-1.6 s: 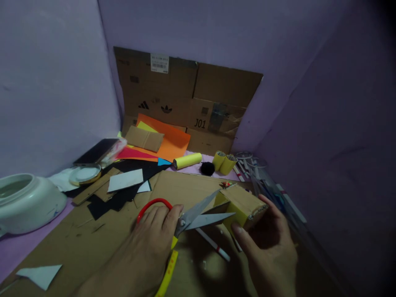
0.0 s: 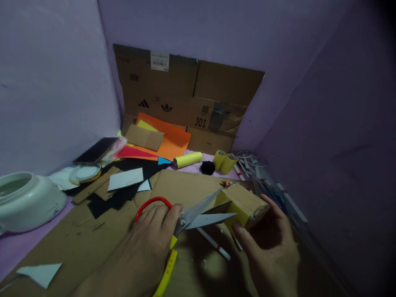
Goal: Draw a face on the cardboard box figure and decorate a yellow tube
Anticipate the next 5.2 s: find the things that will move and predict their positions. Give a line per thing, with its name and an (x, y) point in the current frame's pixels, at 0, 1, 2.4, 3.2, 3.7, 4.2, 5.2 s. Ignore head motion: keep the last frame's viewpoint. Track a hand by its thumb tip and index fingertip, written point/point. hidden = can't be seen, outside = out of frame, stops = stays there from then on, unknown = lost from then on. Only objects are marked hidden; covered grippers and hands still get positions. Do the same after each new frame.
scissors with red and yellow handles: (182, 223) (182, 222) (182, 223) (180, 224) (180, 225) (161, 212) (161, 198)
cardboard box figure with pointed ears: (242, 205) (242, 205) (241, 206) (241, 207) (243, 207) (239, 208) (196, 220)
left hand: (157, 236)/(181, 210) (156, 233)/(182, 211) (154, 233)/(180, 215) (159, 237)/(179, 218) (155, 243)/(180, 217) (150, 218)/(164, 207) (205, 216)/(198, 196)
right hand: (233, 219)/(258, 196) (233, 219)/(258, 197) (234, 221)/(259, 196) (234, 221)/(259, 196) (233, 220)/(258, 196) (237, 214)/(255, 195) (215, 222)/(205, 232)

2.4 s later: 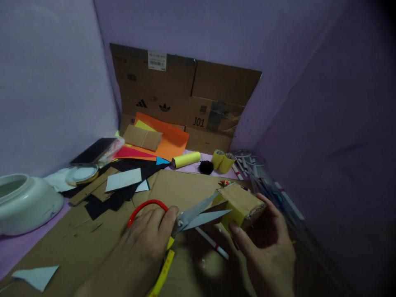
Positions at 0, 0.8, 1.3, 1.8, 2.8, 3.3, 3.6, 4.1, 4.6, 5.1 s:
scissors with red and yellow handles: (179, 224) (178, 224) (178, 225) (159, 212) (159, 198) stops
cardboard box figure with pointed ears: (239, 205) (239, 206) (240, 206) (237, 208) (194, 220) (193, 226) (180, 211) (176, 209) (186, 219) (200, 247)
white marker with blue tip: (236, 241) (236, 241) (236, 241) (236, 241) (236, 241) (236, 241) (236, 241) (236, 241) (225, 212) (265, 224)
left hand: (152, 233)/(178, 215) (157, 238)/(177, 218) (153, 243)/(178, 217) (148, 219)/(162, 207) (202, 216)/(196, 195) (199, 226)/(191, 196) (188, 212)/(177, 190) (183, 210)/(170, 189) (192, 225)/(176, 197) (203, 256)/(196, 215)
right hand: (231, 220)/(256, 195) (231, 220)/(256, 195) (231, 219)/(255, 196) (234, 213)/(252, 194) (212, 221)/(203, 231) (228, 211)/(220, 211) unknown

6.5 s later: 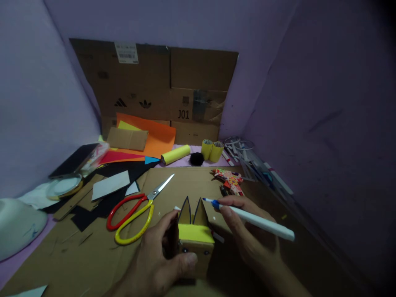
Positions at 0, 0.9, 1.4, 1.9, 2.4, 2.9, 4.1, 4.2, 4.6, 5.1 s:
white marker with blue tip: (251, 219) (252, 220) (253, 219) (257, 221) (261, 222) (261, 226) (260, 227) (261, 229) (264, 230) (264, 232)
right hand: (221, 206)/(216, 207) (222, 206)/(217, 211) (222, 205)/(216, 208) (224, 207)/(219, 216) (225, 208)/(222, 222) (224, 211)/(222, 223) (221, 209)/(215, 212) (221, 209)/(216, 214) (224, 210)/(221, 219) (224, 217)/(223, 228)

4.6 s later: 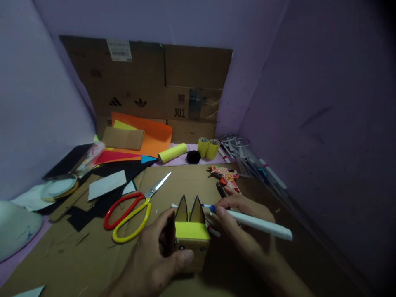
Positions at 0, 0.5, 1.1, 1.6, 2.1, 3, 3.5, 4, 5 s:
white marker with blue tip: (249, 220) (250, 222) (250, 222) (250, 222) (247, 224) (247, 220) (251, 222) (249, 219) (260, 220)
right hand: (219, 206)/(216, 214) (219, 212)/(218, 223) (219, 210)/(217, 220) (218, 210)/(217, 220) (217, 218)/(217, 228) (217, 206)/(213, 207) (219, 207)/(217, 216) (218, 205)/(215, 205) (227, 201)/(225, 209)

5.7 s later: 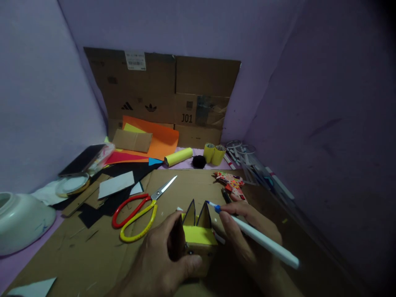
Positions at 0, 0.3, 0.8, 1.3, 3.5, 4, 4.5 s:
cardboard box figure with pointed ears: (199, 244) (195, 238) (187, 226) (205, 251) stops
white marker with blue tip: (254, 234) (258, 237) (262, 207) (254, 199) (245, 271) (321, 225) hidden
small white marker cap: (180, 209) (179, 212) (178, 217) (177, 222) (190, 276) (303, 198) hidden
left hand: (196, 254)/(186, 215) (195, 245)/(183, 209) (189, 236)/(180, 203) (163, 246)/(184, 211) (191, 276)/(189, 275) unknown
right hand: (224, 211)/(220, 215) (227, 213)/(223, 216) (239, 192)/(231, 183) (242, 187)/(227, 188) unknown

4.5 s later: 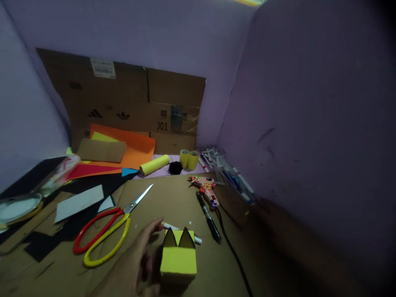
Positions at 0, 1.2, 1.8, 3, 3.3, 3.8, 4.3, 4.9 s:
cardboard box figure with pointed ears: (179, 259) (162, 223) (160, 222) (163, 220) (177, 231) (175, 222) (173, 226) (169, 236)
white marker with orange tip and red band: (179, 232) (179, 218) (166, 259) (207, 202) (192, 214) (192, 217) (195, 218) (188, 220)
left hand: (154, 272)/(159, 221) (145, 238)/(137, 201) (130, 260)/(143, 262) (160, 233)/(151, 198) (175, 239)/(178, 206) (152, 227)/(162, 233) (149, 227)/(153, 237) (167, 236)/(167, 211)
right hand: (277, 227)/(249, 205) (179, 220)/(184, 226) (163, 260)/(163, 279) (190, 211)/(196, 189) (181, 232)/(186, 196) (172, 233)/(185, 201) (170, 235)/(186, 203) (170, 240)/(180, 204)

